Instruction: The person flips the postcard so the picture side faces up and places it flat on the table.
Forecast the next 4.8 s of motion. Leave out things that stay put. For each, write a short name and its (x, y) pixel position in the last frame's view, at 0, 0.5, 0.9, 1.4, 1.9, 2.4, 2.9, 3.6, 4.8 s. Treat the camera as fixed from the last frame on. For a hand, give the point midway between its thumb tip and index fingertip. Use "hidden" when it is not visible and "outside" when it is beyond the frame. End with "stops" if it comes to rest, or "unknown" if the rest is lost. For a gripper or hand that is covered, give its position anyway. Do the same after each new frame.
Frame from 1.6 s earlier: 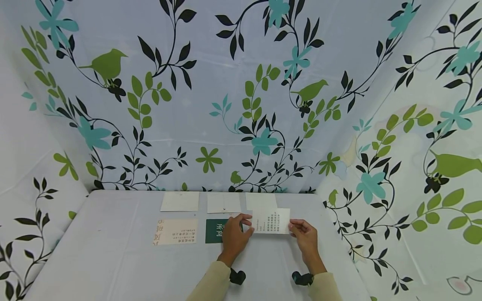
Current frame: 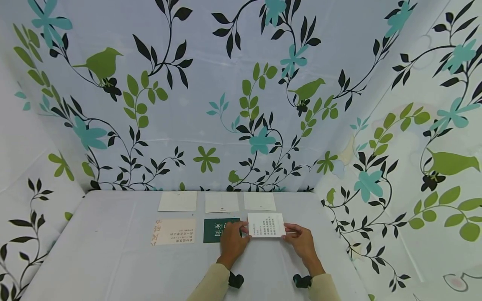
left hand: (245, 229) (245, 232) (245, 232) (245, 233) (244, 232) (243, 226) (242, 220) (241, 214) (242, 207)
right hand: (279, 230) (279, 233) (278, 234) (278, 234) (278, 233) (276, 225) (275, 217) (272, 209) (271, 205)

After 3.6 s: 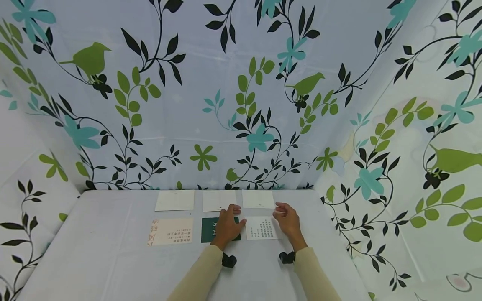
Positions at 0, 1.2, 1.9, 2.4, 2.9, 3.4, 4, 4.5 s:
left hand: (239, 213) (240, 206) stops

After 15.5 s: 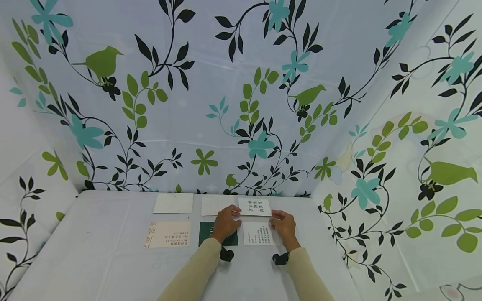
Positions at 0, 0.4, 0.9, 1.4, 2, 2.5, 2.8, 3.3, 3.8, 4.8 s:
left hand: (237, 216) (239, 217) (236, 215) (233, 213) (226, 211) (219, 210) (213, 210) (204, 208) (199, 208) (199, 210)
right hand: (267, 215) (267, 215) (265, 214) (258, 212) (252, 212) (247, 212) (243, 211) (238, 210) (234, 210) (229, 210)

